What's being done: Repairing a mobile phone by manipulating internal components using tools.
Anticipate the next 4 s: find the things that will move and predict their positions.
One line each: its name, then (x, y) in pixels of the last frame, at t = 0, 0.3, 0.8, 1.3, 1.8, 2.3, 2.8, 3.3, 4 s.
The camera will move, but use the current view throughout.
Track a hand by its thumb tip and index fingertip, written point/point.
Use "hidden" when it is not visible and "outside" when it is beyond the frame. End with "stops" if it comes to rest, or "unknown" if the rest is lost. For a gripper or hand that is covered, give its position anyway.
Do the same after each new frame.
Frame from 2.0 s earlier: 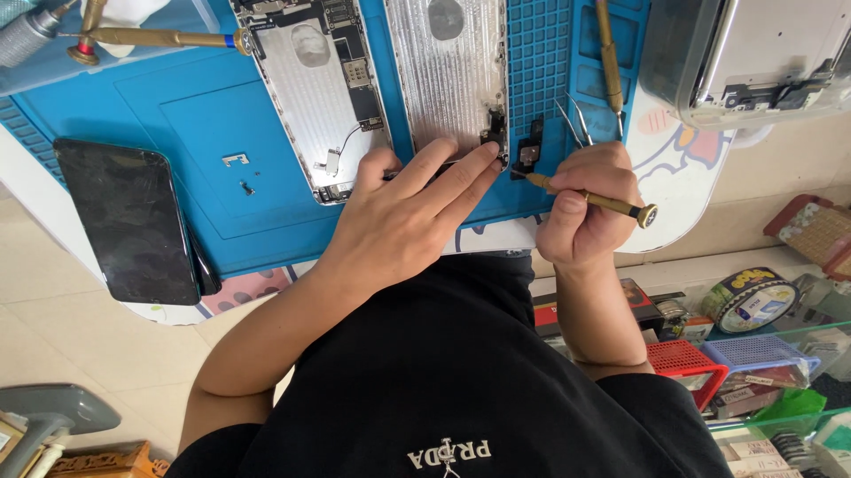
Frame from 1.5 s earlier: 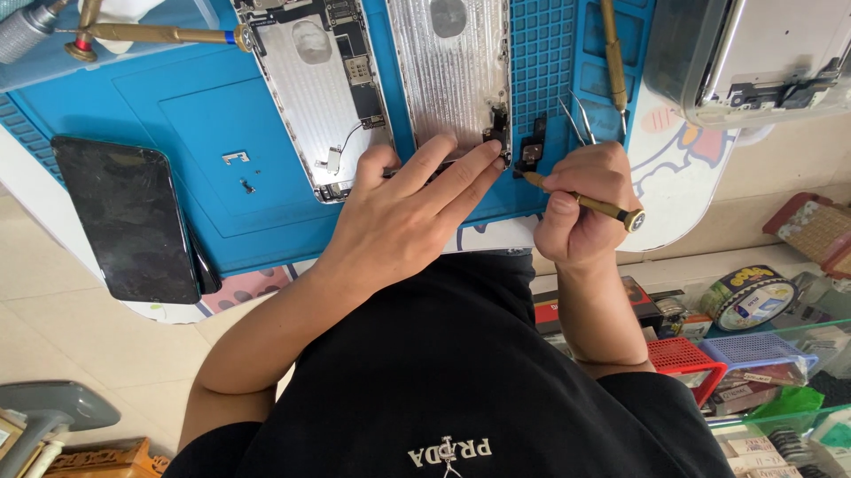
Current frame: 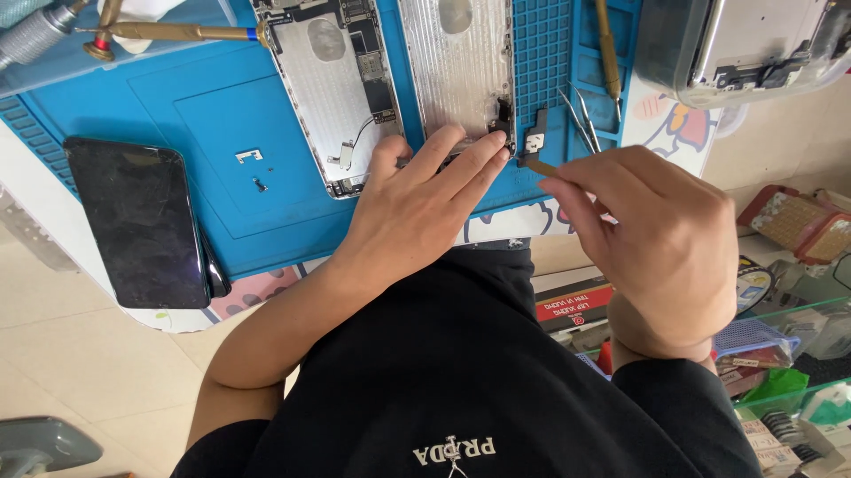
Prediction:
gold precision screwdriver with black collar: (548, 171) (532, 170) (525, 168) (526, 180) (517, 174) (539, 180) (529, 176) (558, 193) (574, 176)
right hand: (545, 178)/(563, 166) (558, 195)/(548, 170) (535, 186)/(569, 186) (542, 207)/(563, 203) (536, 203)/(562, 196) (534, 194)/(559, 189) (540, 202)/(558, 203) (528, 191)/(545, 175) (533, 163)/(540, 155)

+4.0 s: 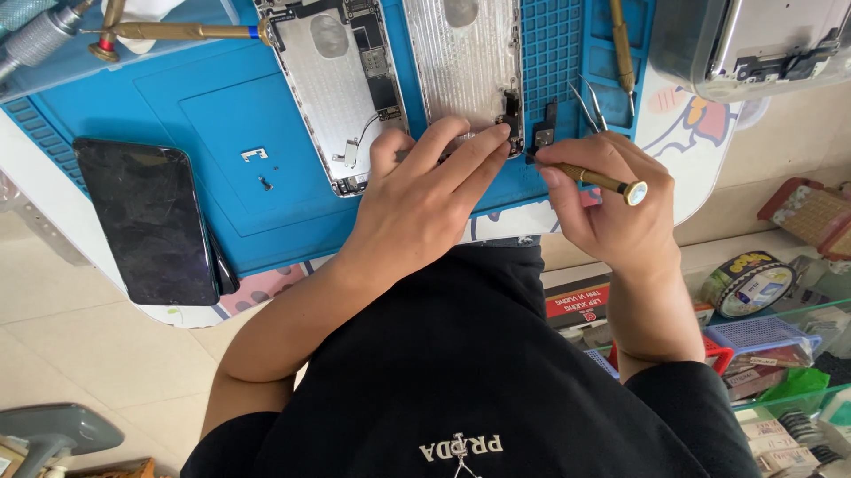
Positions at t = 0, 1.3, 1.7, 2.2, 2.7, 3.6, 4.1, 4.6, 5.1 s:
gold precision screwdriver with black collar: (588, 177) (597, 161) (587, 171) (577, 176) (551, 171) (516, 171) (508, 168) (541, 170) (534, 180)
left hand: (472, 185)/(498, 141) (474, 190)/(492, 143) (474, 192)/(484, 157) (472, 190)/(485, 155) (468, 200)/(489, 155) (473, 197)/(486, 155) (477, 205)/(487, 157) (472, 201)/(488, 156) (472, 198)/(489, 151)
right hand: (545, 163)/(553, 155) (558, 142)/(562, 137) (541, 146)/(549, 140) (530, 147)/(544, 143) (519, 161)/(541, 136) (516, 181)/(539, 186) (519, 184)/(531, 167) (519, 167)/(567, 170) (521, 187)/(554, 184)

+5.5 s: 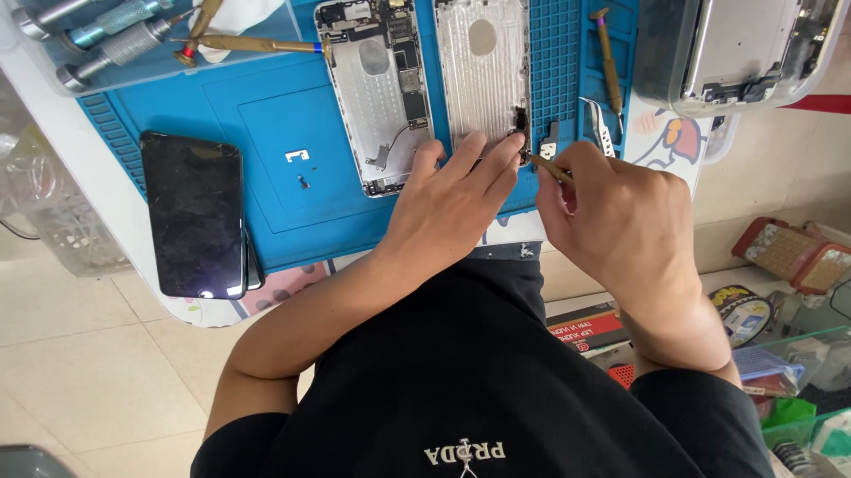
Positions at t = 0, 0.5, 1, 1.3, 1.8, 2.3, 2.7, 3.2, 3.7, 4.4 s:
gold precision screwdriver with black collar: (558, 174) (589, 186) (545, 182) (502, 217) (498, 198) (494, 199) (491, 195) (482, 201) (463, 189) (467, 186)
left hand: (487, 195)/(507, 154) (392, 192)/(382, 147) (402, 197)/(386, 188) (405, 196)/(392, 190) (402, 195)/(389, 192) (411, 203)/(403, 195) (413, 188)/(406, 182) (276, 159)/(287, 120) (406, 188)/(385, 157) (405, 187)/(387, 167)
right hand: (541, 171)/(567, 179) (590, 182)/(591, 179) (550, 184)/(555, 184) (481, 199)/(502, 191) (490, 205)/(504, 177) (491, 198)/(500, 194) (488, 198)/(499, 191) (499, 194)/(490, 185) (469, 183)/(470, 179) (475, 181)/(476, 176)

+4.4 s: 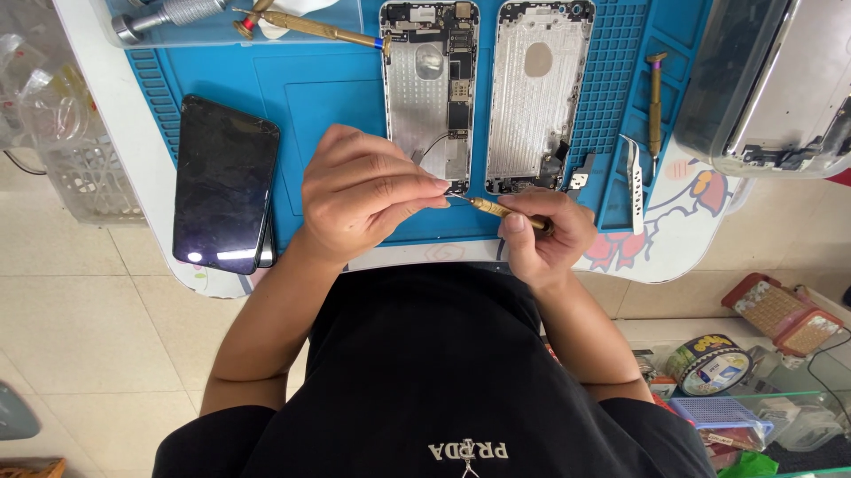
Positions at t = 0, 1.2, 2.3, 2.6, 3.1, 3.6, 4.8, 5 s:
gold precision screwdriver with black collar: (504, 211) (501, 214) (502, 213) (593, 216) (650, 207) (634, 199) (611, 210) (603, 219)
left hand: (451, 205)/(440, 185) (449, 199)/(438, 180) (447, 203)/(432, 172) (472, 191)/(475, 164) (529, 203)/(558, 185) (531, 199)/(560, 180) (510, 198)/(558, 180) (513, 197)/(556, 182)
right hand: (513, 208)/(513, 202) (504, 209)/(510, 203) (505, 207)/(509, 202) (584, 220)/(590, 208) (651, 201)/(628, 190) (611, 197)/(608, 185) (560, 200)/(595, 181) (553, 204)/(590, 177)

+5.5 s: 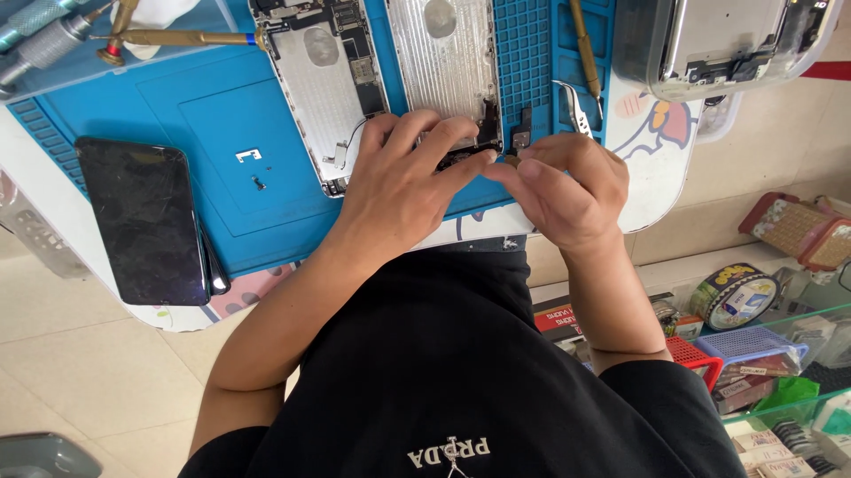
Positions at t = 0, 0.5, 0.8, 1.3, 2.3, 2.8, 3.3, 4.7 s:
gold precision screwdriver with black collar: (513, 161) (512, 170) (500, 171) (529, 178) (524, 186) (581, 185) (481, 184) (335, 189)
left hand: (451, 175)/(485, 153) (452, 174)/(484, 160) (451, 175)/(485, 159) (452, 175)/(483, 160) (448, 175)/(481, 162) (434, 194)/(455, 157) (290, 199)/(283, 175) (207, 254)/(192, 263)
right hand: (483, 173)/(532, 160) (503, 185)/(527, 177) (506, 198)/(517, 188) (518, 189)/(565, 192) (503, 184)/(535, 191) (551, 180)/(565, 165) (464, 180)/(477, 166) (325, 185)/(321, 176)

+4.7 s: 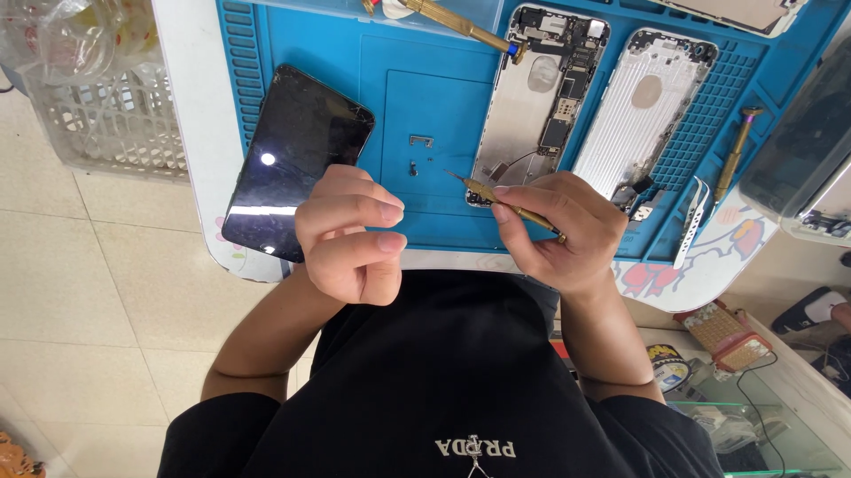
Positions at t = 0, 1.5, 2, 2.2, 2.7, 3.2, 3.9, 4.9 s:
gold precision screwdriver with black collar: (512, 207) (504, 201) (539, 206) (536, 205) (532, 205) (528, 205) (535, 199) (532, 207)
left hand: (393, 231)/(393, 239) (400, 227)/(404, 230) (461, 173)/(451, 146) (470, 179)/(460, 153) (465, 172)/(458, 159) (459, 170)/(458, 162) (461, 172)/(453, 158) (465, 175)/(461, 163)
right hand: (499, 200)/(506, 192) (487, 194)/(495, 183) (528, 194)/(539, 190) (525, 194)/(536, 190) (519, 194)/(528, 188) (517, 196)/(526, 188) (525, 192)/(535, 184) (521, 198)/(531, 193)

